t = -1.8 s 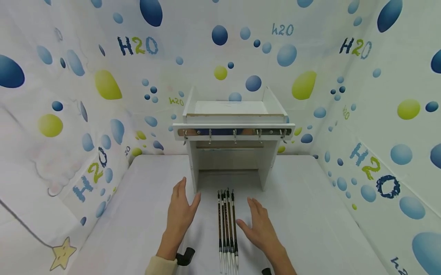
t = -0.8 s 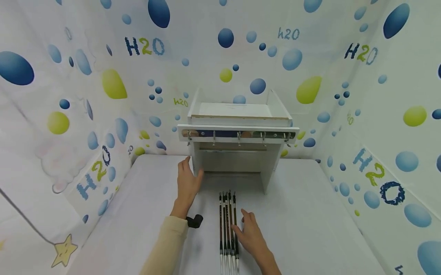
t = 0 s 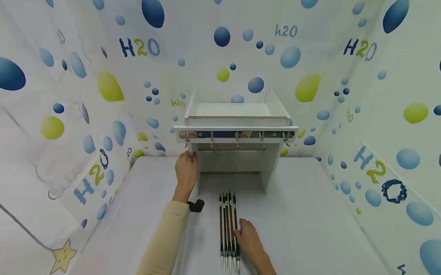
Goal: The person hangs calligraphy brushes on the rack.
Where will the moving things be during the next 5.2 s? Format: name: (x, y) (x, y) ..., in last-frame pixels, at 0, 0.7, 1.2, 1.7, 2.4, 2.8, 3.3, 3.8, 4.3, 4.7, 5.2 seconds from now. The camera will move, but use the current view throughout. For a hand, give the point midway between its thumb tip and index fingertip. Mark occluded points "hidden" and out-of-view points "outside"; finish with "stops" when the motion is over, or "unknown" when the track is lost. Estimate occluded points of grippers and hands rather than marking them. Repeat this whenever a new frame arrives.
calligraphy brush with brown handle: (236, 231) (236, 233) (238, 233) (241, 227) (246, 215) (251, 209) (265, 199) (276, 193) (277, 192) (277, 191) (277, 188)
right hand: (232, 225) (230, 227) (232, 227) (235, 222) (241, 213) (246, 207) (261, 199) (272, 193) (273, 191) stops

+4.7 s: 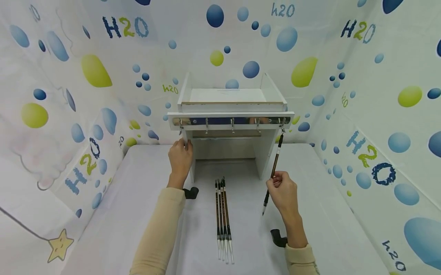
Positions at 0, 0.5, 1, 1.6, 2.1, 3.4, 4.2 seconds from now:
calligraphy brush with brown handle: (272, 178) (272, 175) (273, 169) (272, 163) stops
right hand: (268, 178) (267, 176) (268, 171) (267, 167) (267, 165) (246, 187) (226, 211)

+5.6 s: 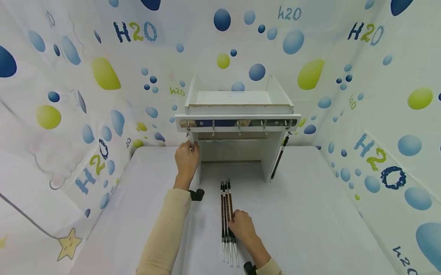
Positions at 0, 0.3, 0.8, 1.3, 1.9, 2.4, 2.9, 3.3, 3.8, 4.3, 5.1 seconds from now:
calligraphy brush with brown handle: (232, 219) (234, 219) (239, 210) (245, 201) (250, 193) (258, 185) (261, 184) (261, 183) (261, 184) (261, 179) (258, 169)
right hand: (227, 220) (229, 221) (234, 210) (240, 200) (244, 195) (253, 191) (255, 189) (255, 188) (255, 188) (256, 184) (253, 174)

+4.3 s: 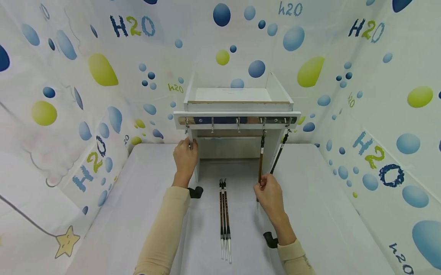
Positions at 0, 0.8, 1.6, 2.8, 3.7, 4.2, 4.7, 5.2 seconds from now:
calligraphy brush with brown handle: (260, 177) (257, 167) (258, 163) stops
left hand: (188, 144) (188, 145) (189, 145) (188, 144) (190, 142) (188, 142) (197, 163) (211, 191)
right hand: (255, 182) (252, 172) (259, 162) (289, 116) stops

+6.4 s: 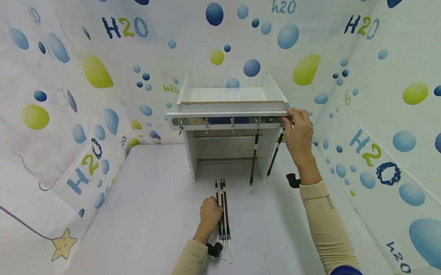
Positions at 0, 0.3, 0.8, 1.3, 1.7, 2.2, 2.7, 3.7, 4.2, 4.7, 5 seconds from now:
calligraphy brush with brown handle: (219, 216) (218, 215) (218, 214) (218, 204) (221, 194) (224, 188) (228, 185) (228, 184) (228, 183) (228, 180) (227, 180)
left hand: (213, 207) (213, 206) (213, 202) (213, 191) (215, 183) (219, 176) (224, 170) (225, 166) stops

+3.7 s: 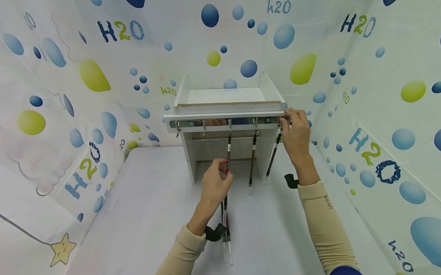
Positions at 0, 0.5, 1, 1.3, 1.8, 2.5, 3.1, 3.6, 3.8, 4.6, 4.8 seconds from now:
calligraphy brush with brown handle: (226, 186) (226, 185) (226, 181) (225, 181) (226, 183) (226, 183) (227, 180) (230, 172) (230, 169) (230, 162) (230, 162)
left hand: (223, 167) (223, 167) (222, 167) (222, 167) (222, 169) (223, 168) (224, 168) (227, 167) (226, 165) (227, 160) (227, 160)

